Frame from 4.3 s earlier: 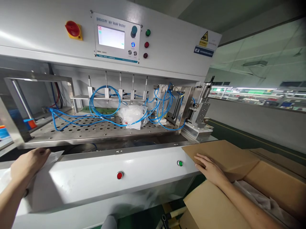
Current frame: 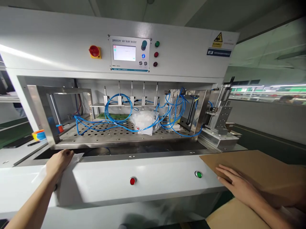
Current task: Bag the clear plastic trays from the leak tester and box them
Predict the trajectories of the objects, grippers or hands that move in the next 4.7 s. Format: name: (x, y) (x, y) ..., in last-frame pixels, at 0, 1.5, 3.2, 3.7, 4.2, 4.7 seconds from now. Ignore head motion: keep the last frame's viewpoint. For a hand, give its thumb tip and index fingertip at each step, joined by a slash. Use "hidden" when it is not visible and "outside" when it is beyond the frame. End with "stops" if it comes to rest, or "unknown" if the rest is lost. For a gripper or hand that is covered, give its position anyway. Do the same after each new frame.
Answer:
white non-woven bag: (73, 161) (74, 162) outside outside outside outside
left hand: (74, 152)/(70, 157) (77, 151)/(74, 156) outside outside/(102, 216) unknown
right hand: (219, 176)/(214, 169) (218, 175)/(215, 168) outside outside outside outside

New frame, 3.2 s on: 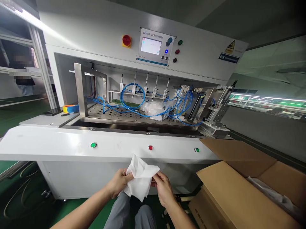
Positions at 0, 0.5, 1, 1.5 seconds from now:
white non-woven bag: (141, 177) (144, 173) (142, 191) (139, 209)
left hand: (136, 172)/(137, 178) (137, 186)/(134, 165) unknown
right hand: (151, 172)/(149, 174) (155, 175)/(154, 183) (155, 191)/(154, 183) (148, 212)/(141, 213)

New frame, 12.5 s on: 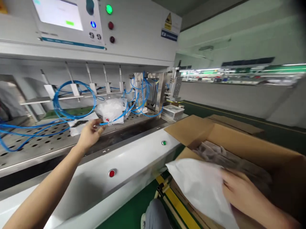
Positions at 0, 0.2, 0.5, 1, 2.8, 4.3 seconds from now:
white non-woven bag: hidden (187, 179) (172, 167) (161, 154) (127, 143) (134, 138)
clear plastic tray: (173, 109) (173, 109) (173, 109) (173, 109) (171, 108) (175, 115)
left hand: (104, 126)/(100, 122) (144, 157)/(143, 153) (182, 181)/(177, 166) (148, 158)/(151, 159) (120, 150)/(121, 151) (124, 144)/(125, 142)

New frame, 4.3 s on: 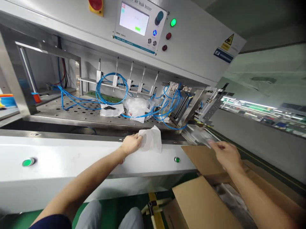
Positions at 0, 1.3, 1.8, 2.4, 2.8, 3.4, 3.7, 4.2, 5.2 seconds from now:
white non-woven bag: (151, 140) (127, 213) (112, 206) outside outside outside outside outside outside
clear plastic tray: (203, 137) outside hidden hidden hidden hidden hidden hidden hidden
left hand: (139, 141)/(140, 140) (120, 205)/(135, 190) outside/(147, 217) (116, 205)/(120, 189) (117, 212)/(122, 221) (109, 200)/(117, 210) (109, 205)/(118, 211) (112, 213)/(122, 219) unknown
right hand: (209, 140)/(213, 147) outside outside outside outside outside/(136, 223) outside outside outside

